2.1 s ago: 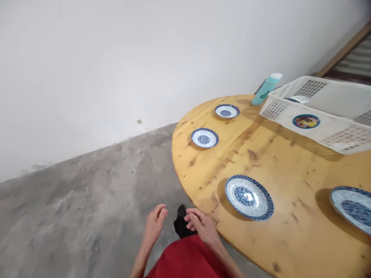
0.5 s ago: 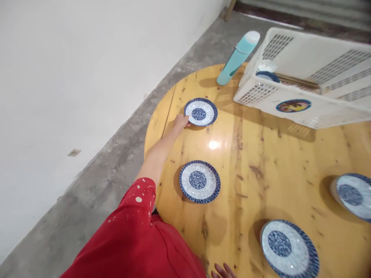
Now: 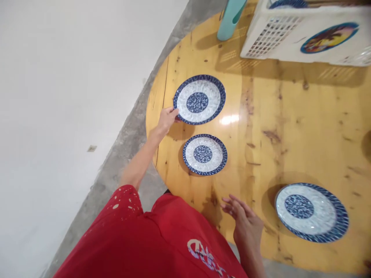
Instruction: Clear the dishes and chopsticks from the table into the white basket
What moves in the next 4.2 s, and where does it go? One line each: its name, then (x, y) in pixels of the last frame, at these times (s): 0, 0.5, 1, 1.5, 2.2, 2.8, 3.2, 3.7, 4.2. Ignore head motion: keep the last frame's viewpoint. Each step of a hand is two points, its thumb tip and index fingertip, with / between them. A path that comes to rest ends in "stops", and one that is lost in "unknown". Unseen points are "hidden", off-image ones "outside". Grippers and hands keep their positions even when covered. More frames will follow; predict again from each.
blue and white patterned plate: (199, 100) (207, 161) (205, 156) (203, 153) (205, 150) (251, 177) (327, 217) (326, 214) (315, 208)
left hand: (179, 109)/(180, 114) (186, 163)/(182, 169) (184, 153)/(181, 160) (184, 150)/(180, 157) (187, 145)/(180, 149) (226, 162)/(213, 165) (293, 187)/(278, 191) (295, 188)/(282, 188) (293, 187)/(287, 179)
right hand: (232, 199)/(229, 197) (226, 174)/(223, 181) (220, 166)/(221, 176) (221, 165)/(222, 172) unknown

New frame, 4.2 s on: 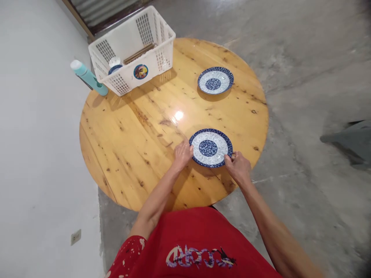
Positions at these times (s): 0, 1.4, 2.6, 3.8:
blue and white patterned plate: (215, 81) (215, 81) (221, 94) (213, 150)
left hand: (191, 146)/(189, 144) (181, 156)/(182, 154) (194, 134)/(195, 133) (197, 160)/(199, 163)

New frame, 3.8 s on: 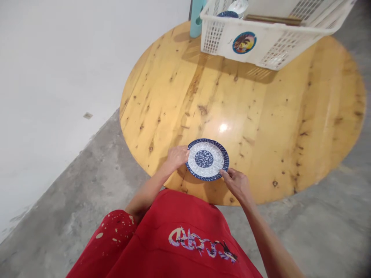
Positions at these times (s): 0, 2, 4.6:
blue and white patterned plate: (206, 159) (261, 209) outside
right hand: (220, 169)/(227, 179) (270, 204)/(254, 194) outside

